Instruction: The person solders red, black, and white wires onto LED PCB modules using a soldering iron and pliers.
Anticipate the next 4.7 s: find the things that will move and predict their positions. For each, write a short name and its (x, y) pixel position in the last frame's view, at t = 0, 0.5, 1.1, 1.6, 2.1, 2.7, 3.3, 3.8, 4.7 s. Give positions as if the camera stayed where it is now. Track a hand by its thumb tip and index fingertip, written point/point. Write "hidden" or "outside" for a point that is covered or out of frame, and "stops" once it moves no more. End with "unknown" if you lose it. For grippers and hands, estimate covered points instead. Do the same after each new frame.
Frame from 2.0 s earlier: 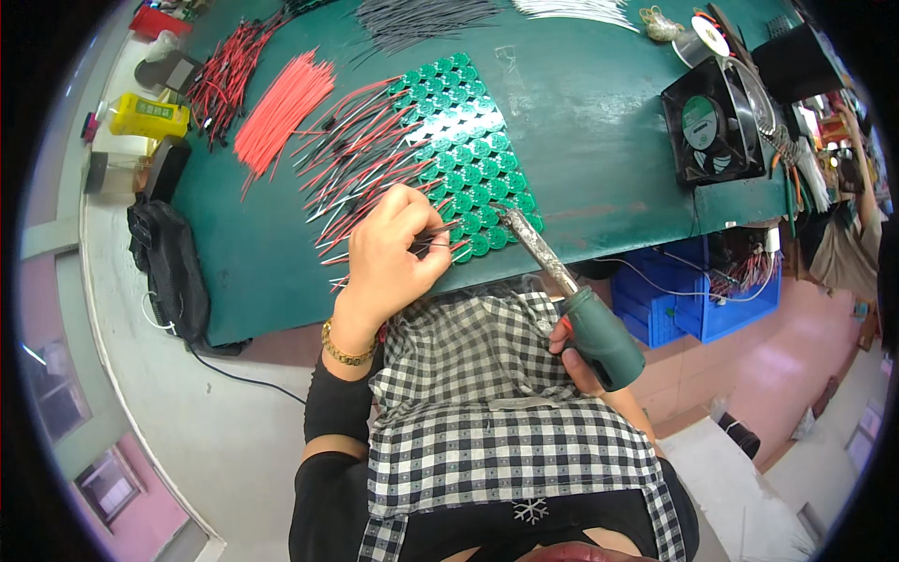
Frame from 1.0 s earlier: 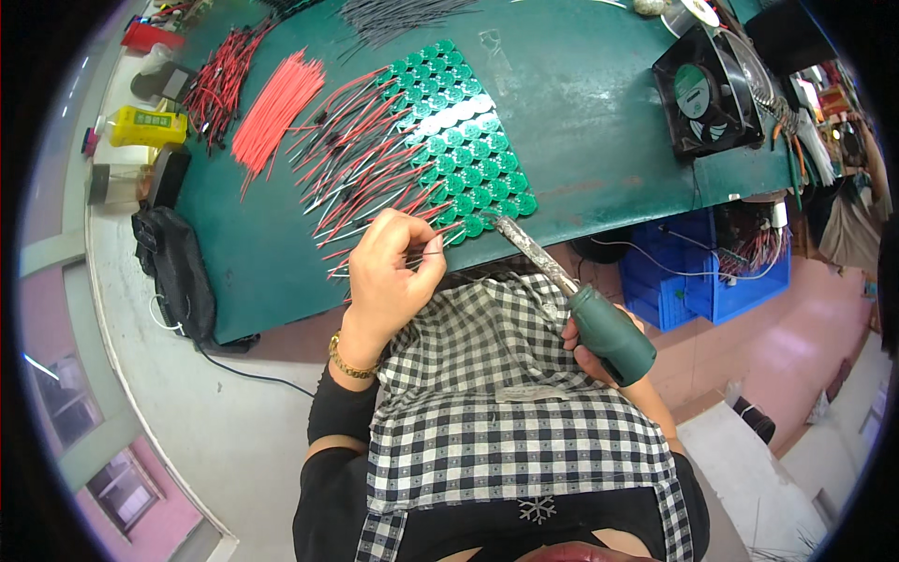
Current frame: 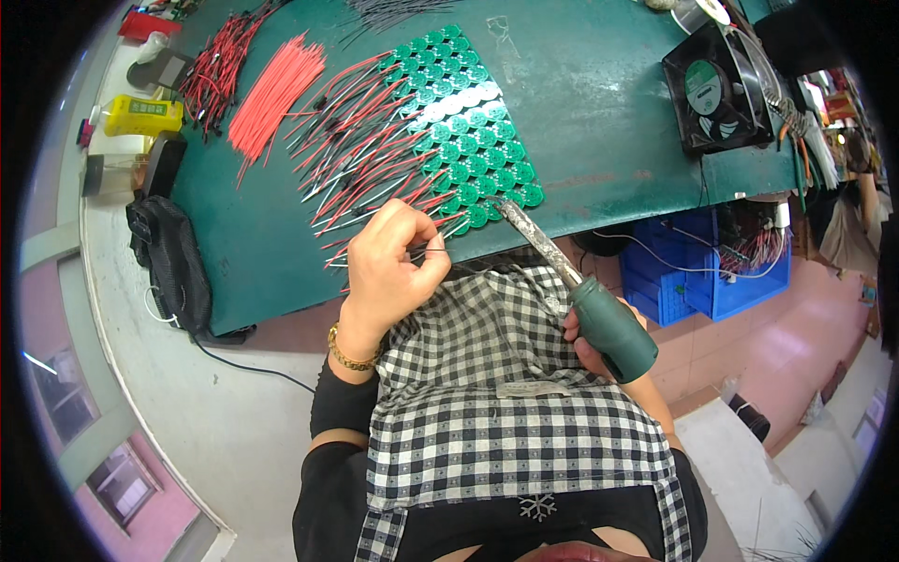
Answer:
green-handled soldering iron: (590, 299) (591, 302) (606, 292) (613, 275) (610, 237) (593, 237) (651, 237) (660, 212) (522, 136)
small bunch of white wires: hidden hidden hidden hidden hidden outside outside (373, 50) (363, 103)
left hand: (433, 240)/(427, 238) (431, 239)/(427, 238) (343, 210)/(343, 204) (402, 9)/(394, 18) outside outside (482, 31)/(477, 17) (411, 31)/(416, 22) (377, 101)/(372, 95)
right hand: (566, 336)/(573, 311) (573, 334)/(576, 312) (574, 332)/(583, 302) (587, 314)/(589, 300) (581, 279)/(587, 251) (566, 275)/(571, 255) (612, 281)/(615, 246) (629, 273)/(623, 228) (515, 217)/(510, 174)

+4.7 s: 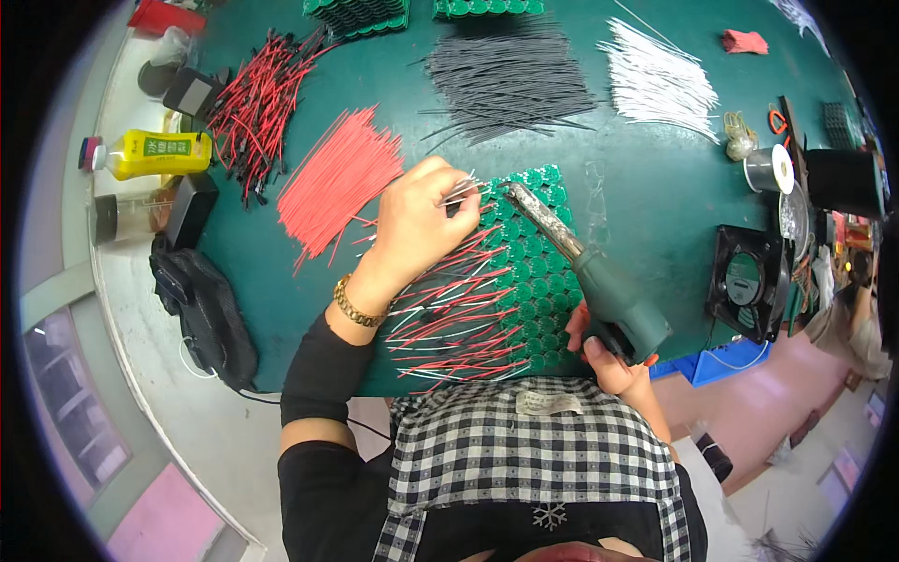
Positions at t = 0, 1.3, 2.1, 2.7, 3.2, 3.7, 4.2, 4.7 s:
green-handled soldering iron: (596, 274) (612, 277) (584, 288) (586, 288) (603, 289) (591, 305) (584, 302) (647, 334)
small bunch of white wires: (455, 195) (451, 197) (464, 214) (467, 213) (465, 211) (474, 231) (473, 228) (474, 223)
left hand: (470, 198)/(466, 190) (457, 180)/(458, 170) (469, 219)/(465, 211) (470, 220)/(467, 210) (471, 218)/(467, 211) (478, 237)/(475, 226) (477, 233)/(474, 223) (477, 231)/(473, 218)
right hand: (579, 347)/(577, 300) (593, 351)/(591, 296) (572, 354)/(571, 338) (573, 361)/(572, 346) (583, 354)/(582, 335) (577, 364)/(576, 350) (577, 365)/(574, 348) (598, 388)/(601, 345)

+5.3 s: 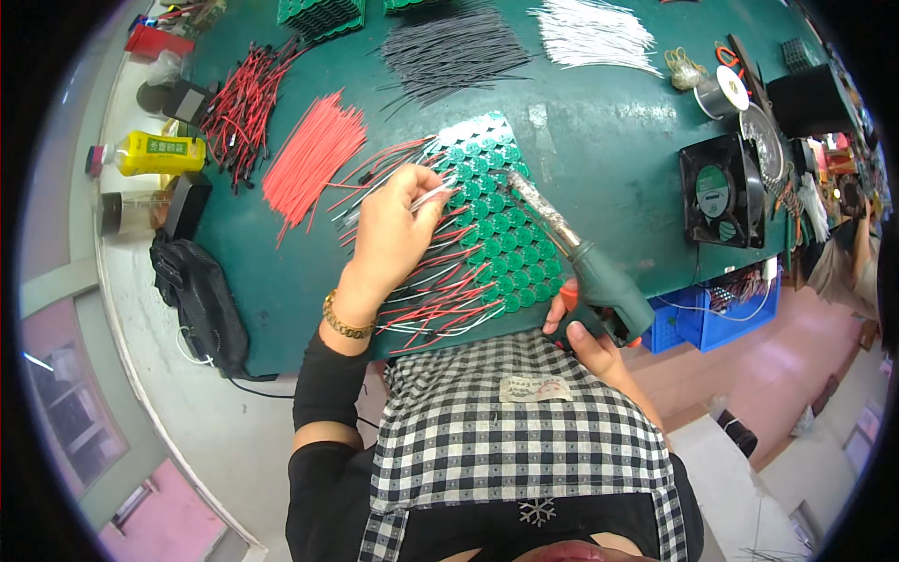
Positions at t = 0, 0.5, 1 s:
green-handled soldering iron: (590, 264) (559, 261) (548, 259)
right hand: (568, 328)/(564, 281) (546, 328)/(543, 286) (539, 324)/(537, 307)

